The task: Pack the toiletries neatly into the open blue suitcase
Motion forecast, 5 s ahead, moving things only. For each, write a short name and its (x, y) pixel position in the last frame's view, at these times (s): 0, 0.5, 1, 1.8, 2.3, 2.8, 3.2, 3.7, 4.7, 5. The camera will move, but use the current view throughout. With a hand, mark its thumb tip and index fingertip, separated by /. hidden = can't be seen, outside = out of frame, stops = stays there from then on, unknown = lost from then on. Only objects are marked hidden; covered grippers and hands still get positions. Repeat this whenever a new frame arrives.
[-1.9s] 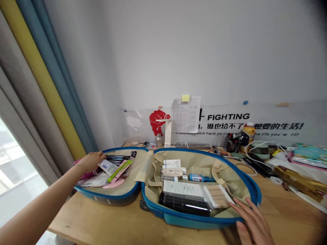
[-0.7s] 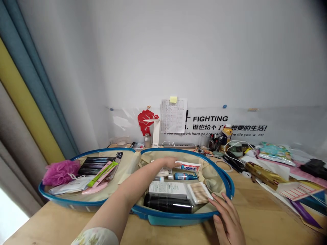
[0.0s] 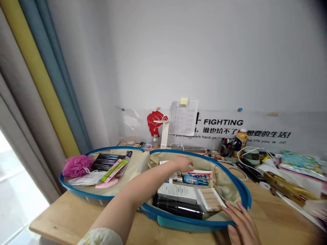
green and pink slim packet: (113, 171) (120, 164) (116, 166) (174, 187) (174, 186) (171, 181) stops
green and pink slim packet: hidden hidden (117, 168) (117, 168) (117, 168) (117, 168) (119, 166) (120, 169) (174, 190) (174, 189)
left hand: (194, 171)/(192, 166) (124, 163)/(123, 160) (115, 172)/(109, 175) (166, 190)/(165, 184) (167, 186)/(169, 178) unknown

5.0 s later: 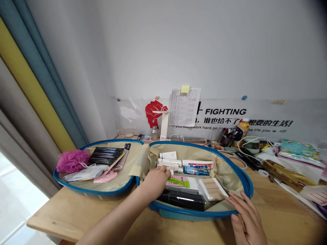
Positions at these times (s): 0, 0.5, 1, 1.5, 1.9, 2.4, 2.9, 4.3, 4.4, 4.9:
green and pink slim packet: (116, 162) (116, 162) (116, 162) (116, 162) (117, 160) (118, 160) (120, 160) (177, 178) stops
left hand: (163, 185)/(169, 176) (167, 182)/(171, 180) (165, 183)/(168, 178) (162, 170)/(163, 164) (113, 162)/(112, 162) (115, 167)/(110, 168) (116, 169)/(111, 169) (166, 184)/(167, 175) (166, 184)/(168, 175) (166, 178)/(167, 168)

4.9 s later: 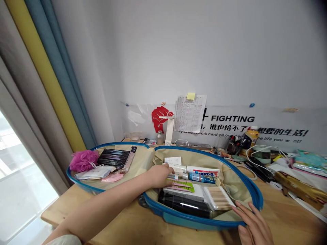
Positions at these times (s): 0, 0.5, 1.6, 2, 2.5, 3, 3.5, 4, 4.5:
small gold tube: hidden hidden (125, 170) (150, 150) (189, 160) stops
left hand: (170, 182)/(172, 173) (125, 169)/(123, 166) (126, 176)/(123, 175) (149, 153)/(149, 153) (191, 163)/(189, 159) (190, 164)/(188, 161) (190, 162)/(188, 158) (190, 164)/(188, 161) (190, 158)/(188, 153)

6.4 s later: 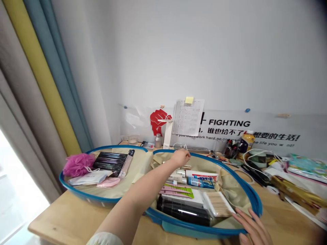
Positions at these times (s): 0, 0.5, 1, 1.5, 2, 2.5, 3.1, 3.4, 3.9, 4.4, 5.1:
round pink sponge in clear wrapper: (109, 182) (110, 183) (110, 183) (147, 165) (215, 202) (202, 202) (187, 202) (184, 202) stops
magenta bath pouf: (79, 165) (79, 165) (79, 165) (79, 165) (79, 165) (79, 165) (79, 165) (79, 165) (84, 162) (121, 141) (218, 179)
left hand: (192, 159)/(190, 156) (131, 175)/(134, 175) (106, 187)/(115, 180) (137, 167)/(146, 162) (203, 194)/(213, 193) (189, 203)/(189, 193) (185, 212)/(189, 191) (172, 183)/(175, 166) (96, 160)/(89, 152) (121, 147)/(118, 138) (215, 192)/(215, 169)

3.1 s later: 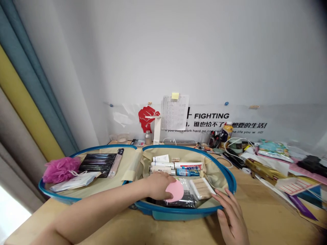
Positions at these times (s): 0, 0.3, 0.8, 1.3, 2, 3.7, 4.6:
magenta bath pouf: (61, 169) (61, 169) (67, 166) (107, 140) (201, 166) stops
white soft packet: (75, 182) (75, 182) (75, 182) (75, 182) (75, 182) hidden (182, 164)
left hand: (172, 199)/(176, 180) (160, 175)/(163, 160) (81, 162)/(73, 155) (107, 146)/(104, 137) (199, 178)/(199, 158) unknown

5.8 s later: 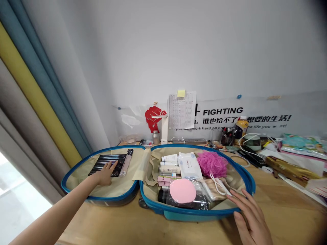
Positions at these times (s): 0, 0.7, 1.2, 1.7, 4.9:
black toothbrush multipack: (112, 164) (118, 152) (173, 174) (172, 176) (208, 184)
open blue suitcase: (159, 179) (159, 179) (159, 179) (159, 179) (147, 176)
left hand: (111, 180)/(118, 161) (104, 163)/(117, 152) (157, 172)/(170, 170) (154, 181)/(168, 175) (110, 182)/(116, 174)
right hand: (235, 212)/(227, 197) (235, 212)/(227, 197) (235, 212)/(226, 196) (235, 211)/(226, 197) (243, 164)/(261, 165)

